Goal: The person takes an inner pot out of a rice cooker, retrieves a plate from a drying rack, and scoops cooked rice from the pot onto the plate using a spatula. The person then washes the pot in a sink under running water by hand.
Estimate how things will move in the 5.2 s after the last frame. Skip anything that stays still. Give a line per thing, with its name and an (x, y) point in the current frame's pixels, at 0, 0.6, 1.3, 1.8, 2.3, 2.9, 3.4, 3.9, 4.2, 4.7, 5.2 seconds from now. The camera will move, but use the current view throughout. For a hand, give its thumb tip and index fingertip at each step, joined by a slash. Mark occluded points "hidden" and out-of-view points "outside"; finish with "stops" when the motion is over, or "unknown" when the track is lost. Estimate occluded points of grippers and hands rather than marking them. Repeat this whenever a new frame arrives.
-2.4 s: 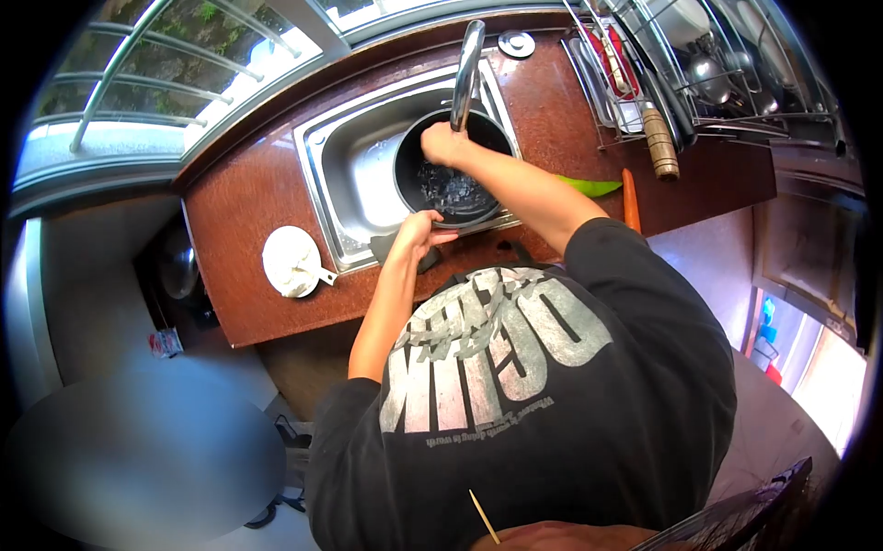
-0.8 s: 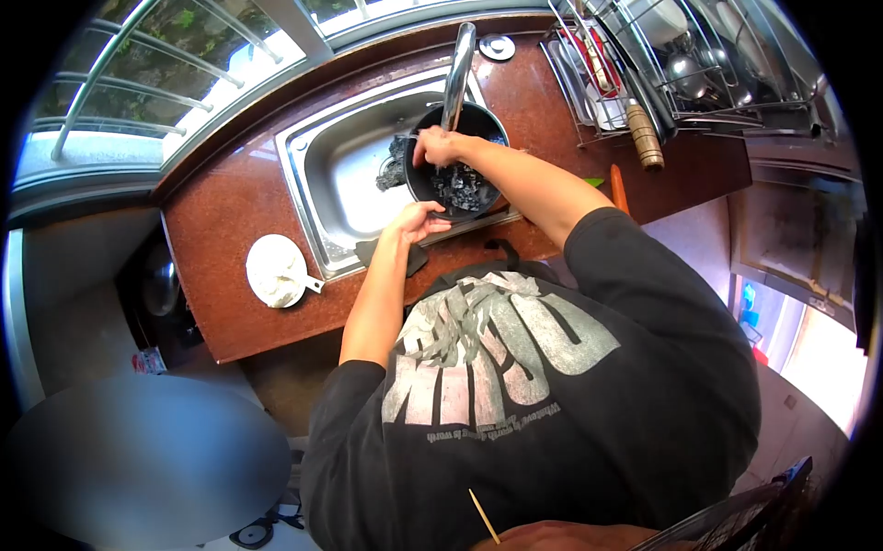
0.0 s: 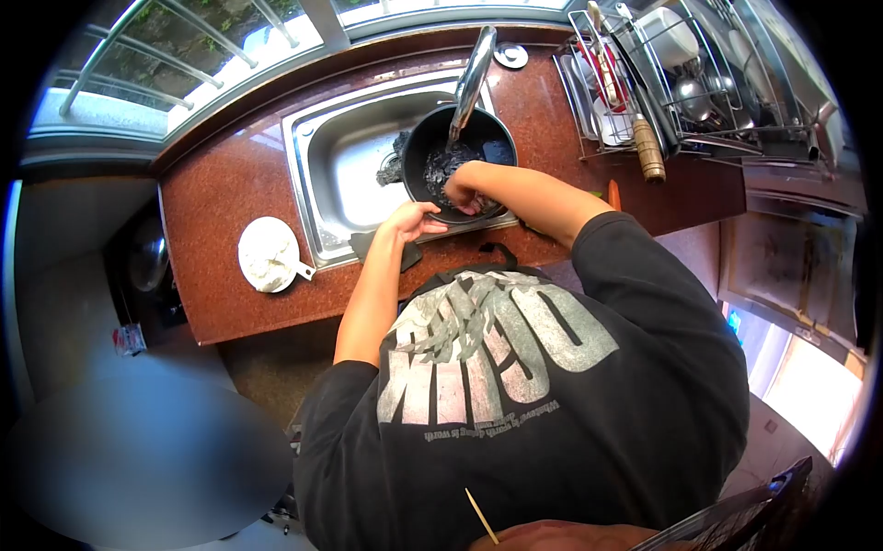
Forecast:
orange rice cooker inner pot with black interior: (459, 164) (454, 171) (453, 168) (447, 178) (419, 176) (413, 185) (414, 184) (417, 183) (412, 182) stops
left hand: (438, 208)/(444, 208) (432, 216)/(436, 211) (430, 212)/(433, 209) (414, 211)/(404, 195) (386, 195)/(358, 175) (385, 200)/(355, 178) (387, 203)/(359, 178) (390, 203)/(361, 176) (382, 203)/(353, 179) (376, 204)/(354, 190) (382, 214)/(356, 198)
right hand: (470, 209)/(470, 214) (477, 214)/(473, 215) (426, 195)/(418, 203) (481, 173)/(471, 157) (432, 230)/(424, 224) (462, 212)/(460, 192) (459, 203)/(466, 184) (451, 214)/(456, 205) (445, 181)/(447, 164) (398, 213)/(393, 222) (430, 210)/(442, 205)

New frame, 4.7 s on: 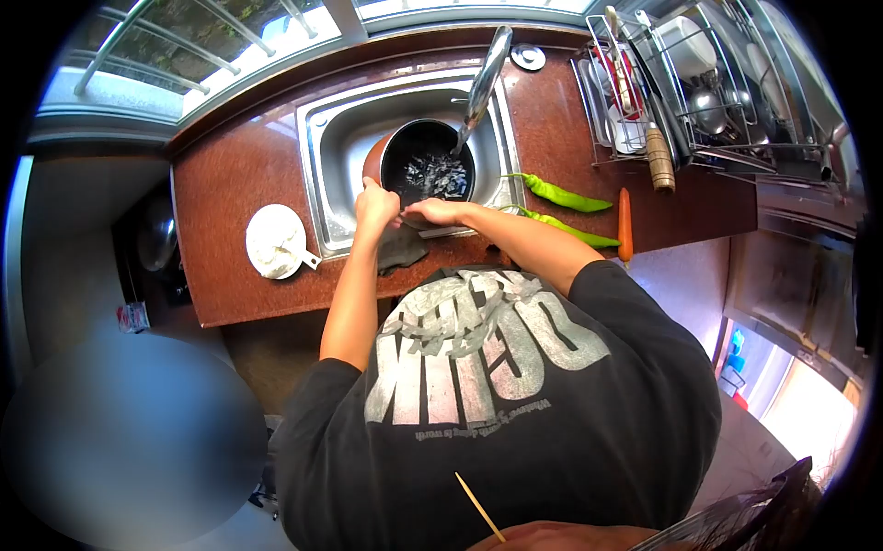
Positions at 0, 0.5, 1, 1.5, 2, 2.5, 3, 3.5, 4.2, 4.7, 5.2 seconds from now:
right hand: (407, 208)/(402, 217) (439, 208)/(452, 203) (415, 220)/(401, 223) (431, 204)/(441, 198) (387, 205)/(377, 215) (412, 198)/(397, 187) (413, 216)/(393, 209) (397, 204)/(380, 187) (403, 169)/(408, 171) (380, 187)/(376, 185) (383, 168)/(390, 173)

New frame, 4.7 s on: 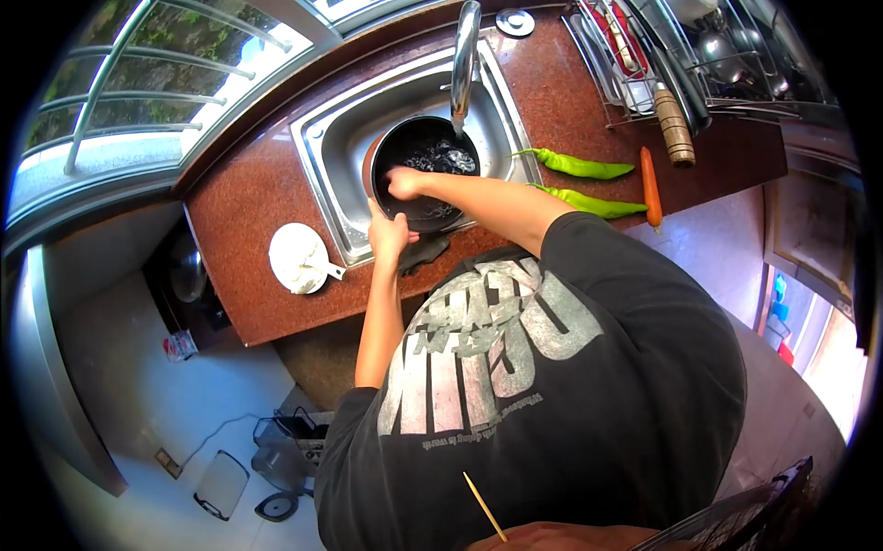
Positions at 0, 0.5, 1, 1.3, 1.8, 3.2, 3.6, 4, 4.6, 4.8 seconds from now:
orange rice cooker inner pot with black interior: (422, 172) (425, 172) (423, 170) (423, 171) (423, 169) (421, 168) (408, 169) (364, 168) (298, 147) (291, 138)
left hand: (400, 215)/(369, 197) (403, 215)/(369, 198) (404, 213)/(369, 198) (404, 214)/(369, 200) (405, 213)/(369, 200) (401, 204)/(369, 194) (389, 194)/(352, 177) (372, 204)/(326, 180) (320, 230)/(274, 184) (310, 241)/(258, 200)
right hand: (388, 188)/(385, 185) (388, 168)/(397, 170) (390, 169)/(399, 172) (393, 160)/(400, 163) (402, 165)/(405, 166) (472, 159)/(474, 143) (448, 176)/(440, 161) (411, 178)/(404, 172) (342, 127)/(322, 139) (324, 110)/(299, 125)

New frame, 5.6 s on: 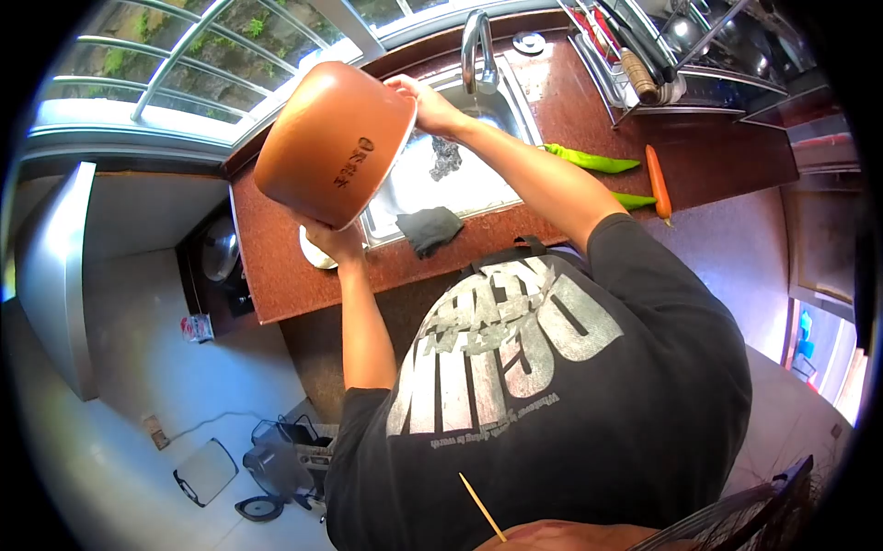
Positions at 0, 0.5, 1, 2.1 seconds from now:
orange rice cooker inner pot with black interior: (334, 143) (329, 173) (301, 203) (288, 179)
left hand: (344, 190)/(283, 193) (347, 214)/(341, 208) (317, 232)/(310, 219) (318, 210)/(312, 192)
right hand: (384, 109)/(379, 91) (426, 125)/(423, 121) (483, 170)/(459, 161) (472, 171)/(452, 171)

